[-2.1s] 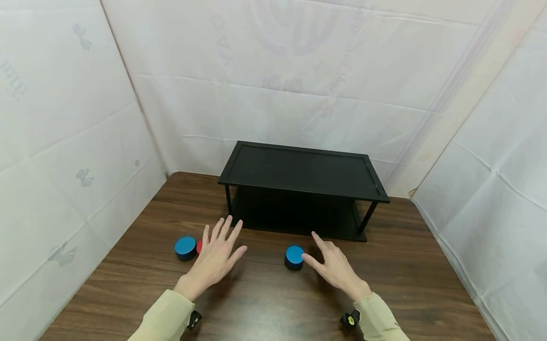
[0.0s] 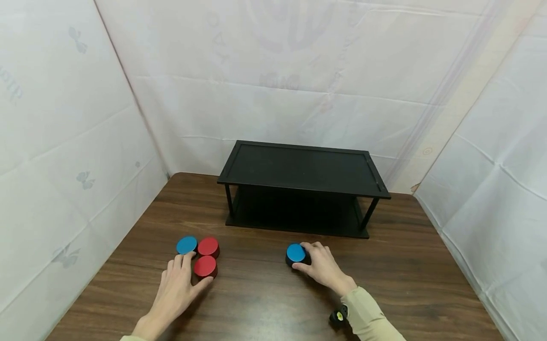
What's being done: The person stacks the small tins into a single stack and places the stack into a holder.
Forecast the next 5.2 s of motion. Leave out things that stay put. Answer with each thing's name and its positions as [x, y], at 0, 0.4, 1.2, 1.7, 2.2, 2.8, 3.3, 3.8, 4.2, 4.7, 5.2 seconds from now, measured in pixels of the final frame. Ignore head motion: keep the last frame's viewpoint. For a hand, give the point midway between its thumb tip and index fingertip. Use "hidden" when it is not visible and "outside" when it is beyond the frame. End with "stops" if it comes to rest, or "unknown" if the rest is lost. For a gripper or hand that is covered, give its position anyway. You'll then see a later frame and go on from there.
red round tin: [206, 268] [206, 268] [205, 269] [207, 268] [214, 264] [222, 258] [232, 253] [241, 249] [248, 247] [253, 243] [262, 242]
left hand: [195, 266] [196, 271] [198, 268] [200, 268] [206, 263] [216, 256] [226, 252] [236, 249] [242, 246] [246, 243] [256, 242]

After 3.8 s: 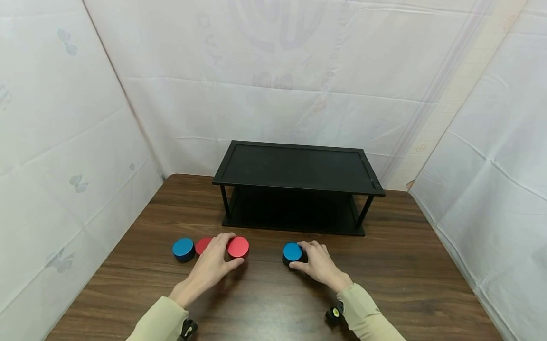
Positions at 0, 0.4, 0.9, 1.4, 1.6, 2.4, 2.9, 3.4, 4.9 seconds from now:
red round tin: [238, 249] [244, 247] [249, 243] [258, 242] [260, 242] [271, 243] [281, 244] [286, 245] [293, 248]
left hand: [232, 249] [238, 246] [243, 243] [252, 242] [254, 241] [267, 242] [275, 243] [281, 243] [289, 247]

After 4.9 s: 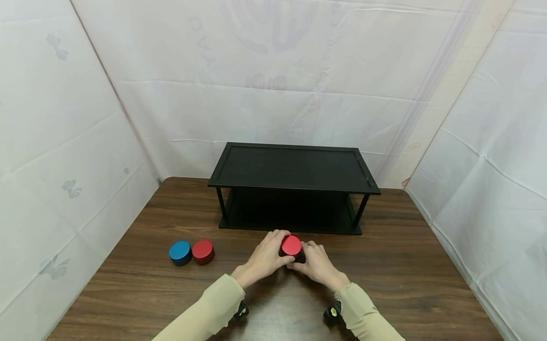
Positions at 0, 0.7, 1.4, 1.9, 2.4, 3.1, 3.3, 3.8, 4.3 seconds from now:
left hand: [286, 247] [285, 246] [285, 246] [269, 237] [242, 233] [216, 230] [211, 230] [201, 231] [193, 233]

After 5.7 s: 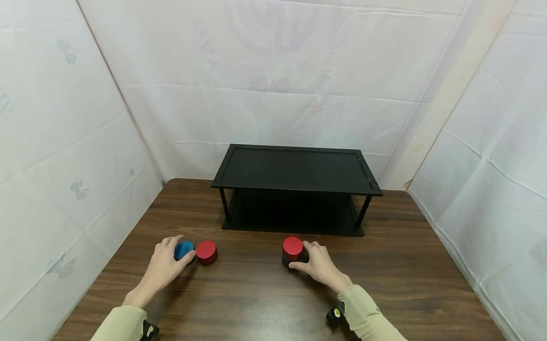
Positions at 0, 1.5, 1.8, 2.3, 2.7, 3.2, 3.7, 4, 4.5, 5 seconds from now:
blue round tin: [185, 252] [185, 252] [185, 252] [183, 251] [181, 247] [184, 242] [193, 239] [201, 238] [206, 237] [212, 236]
left hand: [181, 245] [177, 252] [177, 253] [175, 251] [173, 247] [176, 242] [185, 238] [192, 235] [199, 235] [205, 235]

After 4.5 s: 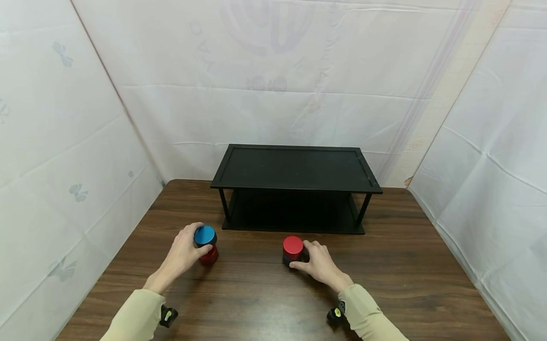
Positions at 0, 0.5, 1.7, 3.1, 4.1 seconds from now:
blue round tin: [205, 238] [211, 237] [224, 236] [246, 236] [260, 236]
left hand: [198, 236] [205, 236] [219, 235] [241, 235] [256, 235]

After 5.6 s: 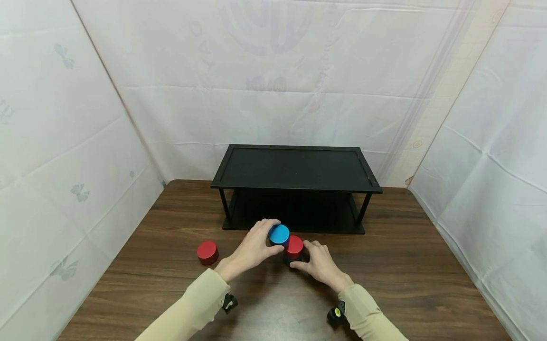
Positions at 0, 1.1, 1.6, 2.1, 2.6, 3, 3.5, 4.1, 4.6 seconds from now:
blue round tin: [279, 237] [292, 239] stops
left hand: [275, 236] [288, 237] unknown

